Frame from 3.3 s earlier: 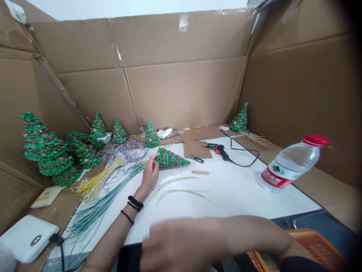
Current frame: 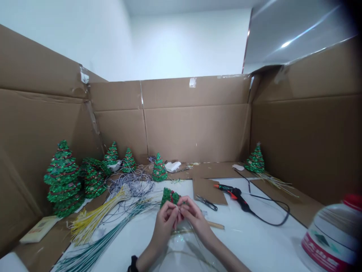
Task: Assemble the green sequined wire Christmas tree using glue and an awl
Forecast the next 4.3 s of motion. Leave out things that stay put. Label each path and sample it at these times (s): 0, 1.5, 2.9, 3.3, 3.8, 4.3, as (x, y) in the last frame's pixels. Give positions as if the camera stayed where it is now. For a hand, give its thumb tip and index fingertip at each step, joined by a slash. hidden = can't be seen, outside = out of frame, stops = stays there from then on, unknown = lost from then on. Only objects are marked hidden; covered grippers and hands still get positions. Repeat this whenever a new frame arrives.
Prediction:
bunch of yellow and white wires: (178, 209) (185, 213) (192, 206) (187, 200) (177, 211) (177, 211)
left hand: (178, 206)/(177, 212) (186, 212)/(186, 220) (187, 213)/(187, 221) (180, 210)/(181, 218) (180, 214)/(182, 218) (176, 207)/(177, 216)
right hand: (180, 205)/(179, 205) (192, 193)/(193, 200) (212, 183)/(210, 177) (210, 185)/(213, 176) (182, 210)/(176, 207) (182, 206)/(182, 213)

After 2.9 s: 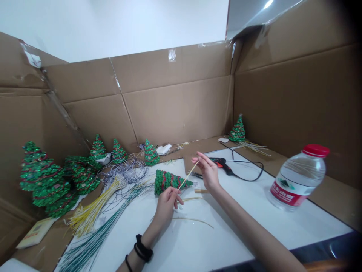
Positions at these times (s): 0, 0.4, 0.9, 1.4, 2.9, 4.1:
bunch of yellow and white wires: (184, 181) (179, 178) (171, 188) (171, 188) (170, 191) (171, 134)
left hand: (179, 188)/(180, 194) (172, 187)/(174, 193) (173, 190)/(175, 193) (168, 185)/(170, 193) (167, 186)/(167, 198) (140, 146)/(147, 156)
right hand: (198, 158)/(197, 153) (198, 160)/(200, 151) (174, 187)/(168, 185) (174, 183)/(175, 189) (173, 185)/(175, 192) (195, 169)/(196, 167)

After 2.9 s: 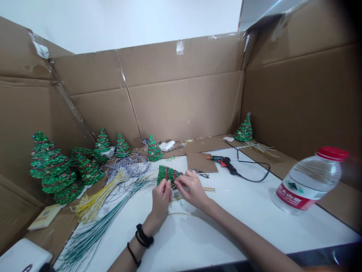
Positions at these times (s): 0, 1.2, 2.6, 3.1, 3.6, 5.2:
bunch of yellow and white wires: (173, 187) (177, 130) (180, 134) (177, 135) (179, 140) (148, 192)
black thread snips: (202, 175) (200, 173) (153, 140) (153, 142) (152, 144) (183, 133)
left hand: (169, 181)/(169, 193) (145, 140)/(151, 151) (149, 138)/(155, 147) (150, 140)/(155, 148) (149, 141)/(154, 150) (131, 140)/(141, 148)
right hand: (176, 181)/(178, 188) (198, 166)/(199, 164) (157, 145)/(147, 149) (158, 147)/(151, 156) (157, 147)/(152, 156) (182, 135)/(178, 143)

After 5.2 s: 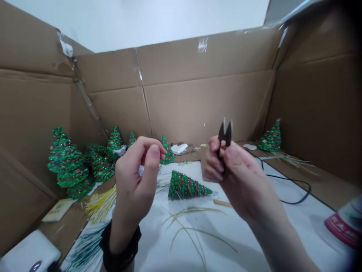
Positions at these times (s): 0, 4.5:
bunch of yellow and white wires: (175, 219) (218, 167)
black thread snips: (224, 142) (223, 172)
left hand: (154, 146)/(163, 156) (223, 162)/(225, 158)
right hand: (222, 146)/(212, 154) (226, 176)/(225, 179)

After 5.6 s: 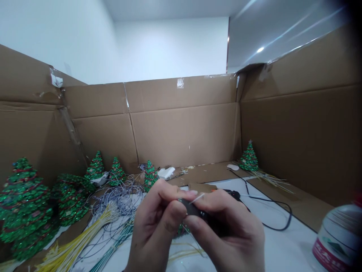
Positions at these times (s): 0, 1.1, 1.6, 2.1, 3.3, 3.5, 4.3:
bunch of yellow and white wires: (191, 202) (164, 182) (160, 185) (159, 185) (158, 182) (160, 183) (127, 195)
black thread snips: (193, 210) (215, 202) (214, 206) (205, 205) (200, 203) (197, 201) (194, 201)
left hand: (182, 202)/(192, 201) (186, 191)/(178, 182) (185, 192)/(177, 186) (172, 187)/(170, 187) (168, 184)/(172, 185) (168, 183)/(172, 185) (114, 184)/(122, 191)
right hand: (183, 218)/(194, 215) (220, 178)/(190, 191) (220, 182)/(187, 193) (205, 175)/(179, 189) (200, 179)/(183, 182) (196, 175)/(178, 182) (193, 174)/(176, 183)

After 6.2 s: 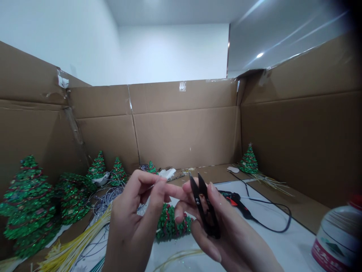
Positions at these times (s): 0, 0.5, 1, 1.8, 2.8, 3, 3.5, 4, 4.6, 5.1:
bunch of yellow and white wires: (158, 183) (140, 174) (157, 186) (104, 195) (160, 161) (148, 171) (163, 174) (179, 179) (178, 184) (177, 188)
left hand: (165, 182)/(163, 188) (134, 180)/(144, 177) (146, 196)/(161, 189) (39, 195)/(38, 209) (160, 168)/(175, 166) (136, 161)/(151, 162) (159, 170)/(171, 170) (173, 177)/(178, 176) (167, 179)/(170, 193) (166, 182)/(166, 204)

